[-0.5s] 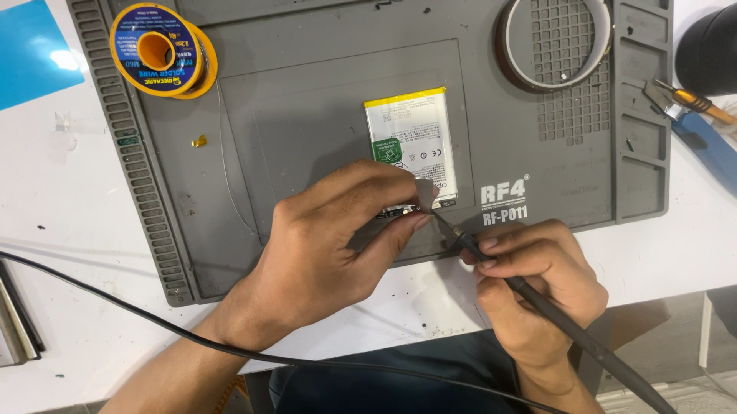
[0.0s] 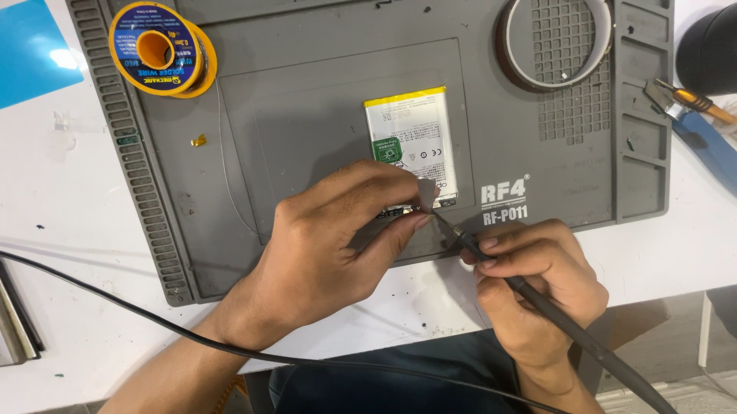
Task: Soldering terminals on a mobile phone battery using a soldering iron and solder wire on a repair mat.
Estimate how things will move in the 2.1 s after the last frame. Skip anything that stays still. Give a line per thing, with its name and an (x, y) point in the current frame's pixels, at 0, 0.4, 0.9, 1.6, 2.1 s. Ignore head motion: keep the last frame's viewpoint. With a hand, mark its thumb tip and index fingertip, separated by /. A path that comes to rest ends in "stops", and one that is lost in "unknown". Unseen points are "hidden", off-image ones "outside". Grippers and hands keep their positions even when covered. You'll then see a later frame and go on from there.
small dark flex cable strip: (426, 194) (426, 194) (426, 195) (427, 195) (420, 173)
left hand: (425, 214)/(424, 196) (426, 215)/(423, 196) (425, 215)/(424, 196) (425, 215)/(425, 196) (413, 206)/(408, 190)
right hand: (479, 261)/(486, 270) (483, 260)/(488, 270) (479, 261)/(485, 270) (482, 260)/(484, 270) (510, 268)/(513, 270)

